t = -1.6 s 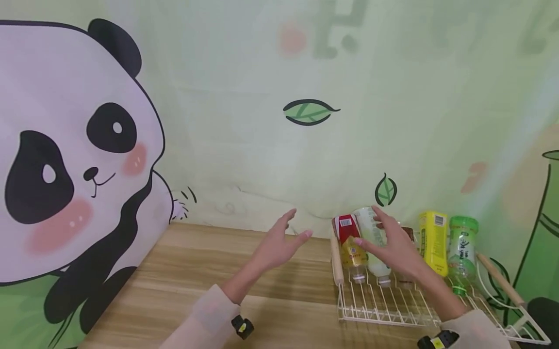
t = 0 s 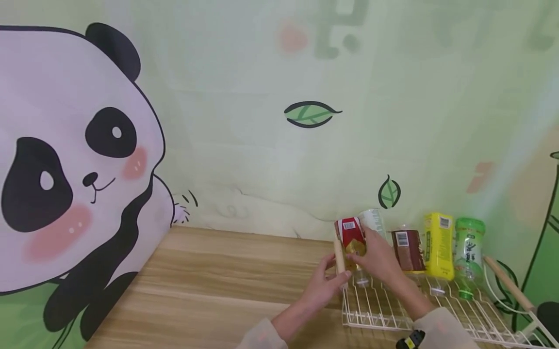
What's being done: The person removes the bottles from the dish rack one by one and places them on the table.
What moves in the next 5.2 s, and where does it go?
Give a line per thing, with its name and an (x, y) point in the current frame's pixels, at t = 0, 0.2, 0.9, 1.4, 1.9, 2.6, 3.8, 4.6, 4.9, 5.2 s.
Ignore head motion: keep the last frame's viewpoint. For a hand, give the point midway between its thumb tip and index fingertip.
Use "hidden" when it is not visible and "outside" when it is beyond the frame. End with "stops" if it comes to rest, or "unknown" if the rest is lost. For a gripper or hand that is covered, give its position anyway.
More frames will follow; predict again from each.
red and gold label bottle: (354, 247) (353, 248) (353, 247) (355, 243) (357, 237) (345, 234) (319, 253) (315, 255) (292, 245) (260, 230)
left hand: (336, 255) (335, 255) (334, 255) (335, 255) (334, 255) (310, 231) (306, 246) (304, 248) (282, 241) (254, 228)
right hand: (345, 234) (344, 236) (344, 236) (346, 235) (347, 231) (338, 232) (314, 249) (311, 250) (310, 246) (327, 237)

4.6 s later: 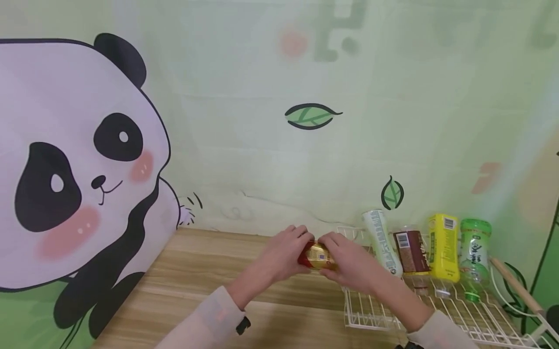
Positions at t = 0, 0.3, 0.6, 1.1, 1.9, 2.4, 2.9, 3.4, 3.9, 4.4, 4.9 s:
red and gold label bottle: (316, 256) (294, 246) (262, 231) (215, 217) (186, 231) (186, 236) stops
pale green and white bottle: (383, 245) (383, 245) (383, 245) (383, 245) (383, 245) (383, 245) (355, 242) (361, 244) stops
left hand: (306, 249) (284, 241) (256, 229) (215, 217) (191, 230) (190, 234) (189, 237) (188, 236) (187, 238) (185, 234) (181, 224)
right hand: (312, 251) (312, 246) (328, 238) (356, 226) (371, 230) (368, 234) (370, 240) (371, 241) (369, 245) stops

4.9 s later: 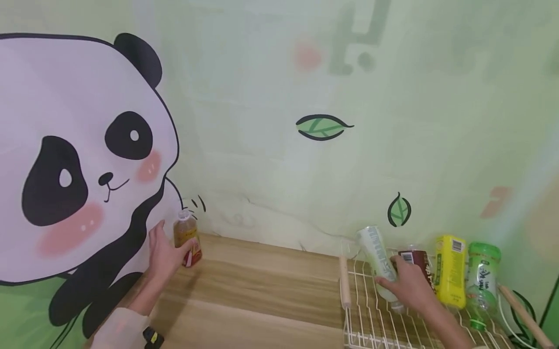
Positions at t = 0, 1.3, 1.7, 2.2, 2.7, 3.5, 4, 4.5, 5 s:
pale green and white bottle: (380, 265) (340, 255) (340, 259) (337, 261) (334, 262) (331, 268) (306, 251) (257, 227) (227, 224)
left hand: (184, 226) (323, 241) (331, 247) (325, 251) (322, 253) (319, 260) (292, 246) (255, 226) (228, 224)
right hand: (371, 262) (346, 253) (340, 255) (334, 254) (331, 256) (329, 260) (354, 249) (389, 242) (404, 241)

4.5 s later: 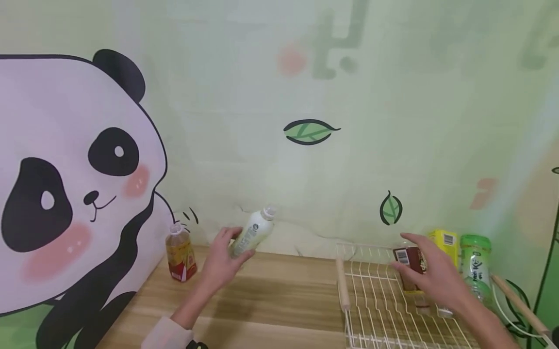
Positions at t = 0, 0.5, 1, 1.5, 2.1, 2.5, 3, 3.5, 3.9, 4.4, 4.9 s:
pale green and white bottle: (251, 235) (220, 234) (216, 244) (217, 250) (212, 251) stops
dark brown label bottle: (411, 269) (411, 269) (411, 269) (411, 267) (410, 267) (409, 267) (407, 267) (404, 268) (405, 267) (402, 267) (378, 250)
left hand: (249, 234) (221, 233) (218, 242) (217, 247) (212, 249) (211, 249) (211, 248) (211, 248) (211, 250) (213, 261) (247, 257)
right hand: (383, 241) (398, 238) (402, 244) (396, 250) (397, 254) (397, 256) (396, 256) (393, 263) (391, 267) (391, 264) (374, 251)

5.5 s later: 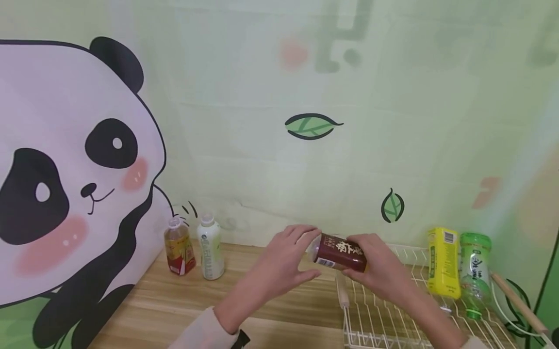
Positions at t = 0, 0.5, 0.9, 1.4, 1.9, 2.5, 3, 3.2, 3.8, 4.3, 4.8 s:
dark brown label bottle: (341, 254) (332, 267) (329, 271) (324, 271) (307, 258) (274, 247) (253, 244) (246, 246) (238, 255) (238, 258) (237, 260)
left hand: (315, 245) (318, 260) (314, 263) (311, 261) (293, 251) (267, 244) (250, 241) (244, 243) (238, 250) (236, 254) (236, 256)
right hand: (337, 250) (325, 262) (322, 264) (319, 262) (340, 247) (394, 238) (422, 241) (430, 245) (434, 252) (433, 253) (423, 253)

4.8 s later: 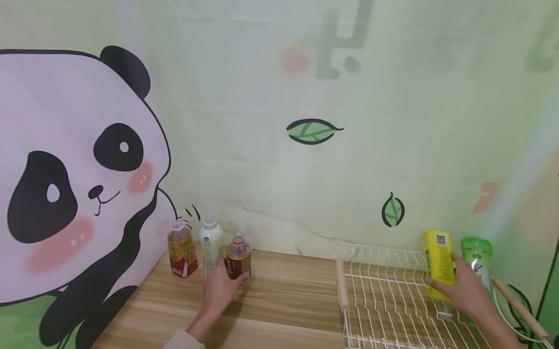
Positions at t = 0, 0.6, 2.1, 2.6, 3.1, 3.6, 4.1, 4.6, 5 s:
yellow bottle: (440, 268) (439, 268) (394, 241) (353, 250) (335, 269) (331, 269) (329, 272) (328, 271) (316, 260)
left hand: (237, 258) (237, 259) (265, 256) (309, 249) (324, 254) (318, 258) (316, 261) (314, 260) (302, 255)
right hand: (424, 257) (424, 266) (389, 245) (356, 250) (335, 262) (328, 262) (326, 263) (324, 261) (341, 250)

